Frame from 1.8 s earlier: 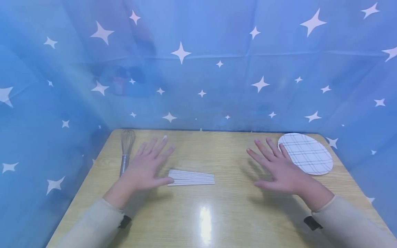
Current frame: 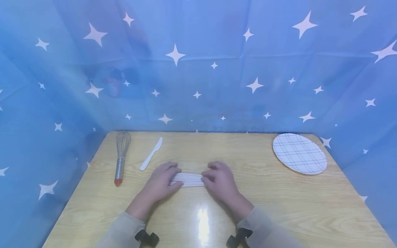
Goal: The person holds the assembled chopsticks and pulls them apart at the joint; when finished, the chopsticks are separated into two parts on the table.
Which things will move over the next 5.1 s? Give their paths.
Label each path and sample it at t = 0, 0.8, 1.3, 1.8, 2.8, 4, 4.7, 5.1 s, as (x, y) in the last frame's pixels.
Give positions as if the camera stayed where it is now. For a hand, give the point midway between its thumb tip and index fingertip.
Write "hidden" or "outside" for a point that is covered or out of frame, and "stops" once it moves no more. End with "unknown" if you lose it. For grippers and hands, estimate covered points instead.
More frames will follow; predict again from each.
white chopstick: (190, 174) (191, 172) (193, 169) (208, 171) (244, 170) (228, 164) (228, 166) (227, 169)
white chopstick half: hidden hidden hidden hidden hidden (266, 167) (259, 170) (257, 169)
left hand: (186, 176) (185, 173) (186, 170) (205, 172) (242, 172) (234, 165) (234, 168) (233, 169)
right hand: (207, 177) (209, 174) (210, 171) (220, 173) (257, 172) (265, 168) (259, 170) (258, 170)

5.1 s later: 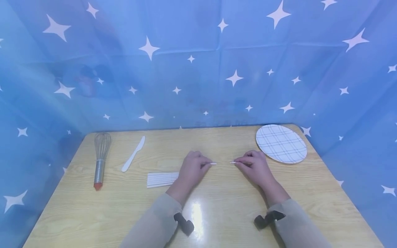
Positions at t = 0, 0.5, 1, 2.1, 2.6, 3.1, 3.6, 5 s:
left hand: (217, 164) (216, 163) (215, 159) (193, 159) (172, 164) (162, 169) (167, 174) (172, 171)
right hand: (241, 163) (240, 163) (241, 162) (216, 164) (202, 166) (182, 175) (181, 175) (181, 170)

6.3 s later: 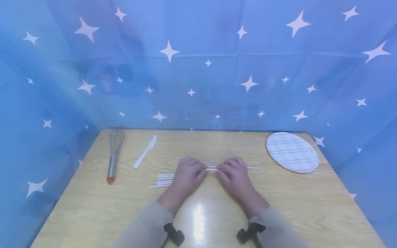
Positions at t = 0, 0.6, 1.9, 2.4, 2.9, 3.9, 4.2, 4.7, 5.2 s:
white chopstick: (212, 169) (234, 170) (235, 173) (221, 168) (221, 169) (222, 168) (221, 167) (213, 170) (213, 170)
left hand: (213, 170) (234, 171) (233, 173) (227, 170) (226, 170) (227, 169) (227, 168) (216, 169) (186, 168)
right hand: (221, 171) (242, 173) (246, 175) (251, 172) (251, 171) (250, 169) (249, 168) (235, 168) (214, 172)

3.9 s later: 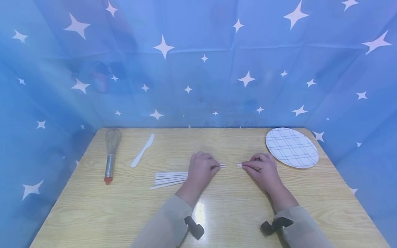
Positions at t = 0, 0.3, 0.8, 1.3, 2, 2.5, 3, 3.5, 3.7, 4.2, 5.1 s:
white chopstick: (176, 174) (176, 174) (176, 174) (176, 174) (176, 174) (170, 177) (171, 176) (172, 173) (174, 174) (181, 173) (216, 174)
left hand: (225, 167) (225, 166) (215, 167) (184, 167) (174, 173) (174, 173) (174, 173) (175, 172) (177, 171) (184, 170) (214, 171)
right hand: (249, 167) (248, 165) (234, 166) (212, 170) (193, 173) (193, 174) (194, 174) (195, 171) (196, 172) (202, 171) (232, 173)

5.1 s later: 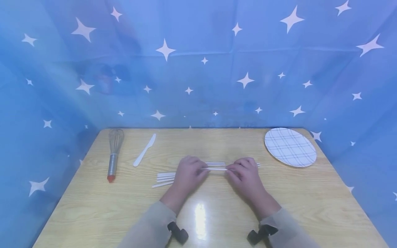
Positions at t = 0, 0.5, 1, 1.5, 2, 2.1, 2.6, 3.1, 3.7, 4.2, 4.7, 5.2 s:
white chopstick: (216, 169) (228, 169) (231, 168) (232, 169) (219, 164) stops
left hand: (214, 169) (226, 169) (230, 168) (232, 170) (227, 166) (225, 165) (226, 167) (224, 167) (224, 166) (225, 166) (224, 170) (216, 171)
right hand: (231, 171) (242, 171) (244, 169) (243, 171) (250, 167) (254, 166) (250, 168) (249, 168) (249, 167) (249, 167) (243, 165) (231, 167)

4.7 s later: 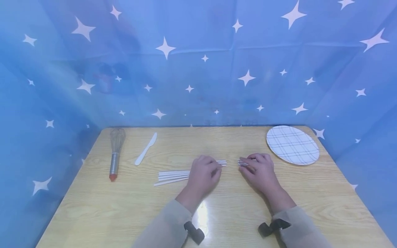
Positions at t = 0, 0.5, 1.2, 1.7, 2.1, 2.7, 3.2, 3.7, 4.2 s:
left hand: (226, 168) (218, 169) (191, 166) (178, 166) (179, 165) (182, 172) (183, 173) (183, 170) (185, 170)
right hand: (245, 164) (232, 165) (204, 170) (193, 173) (191, 172) (191, 173) (192, 174) (191, 169) (194, 171)

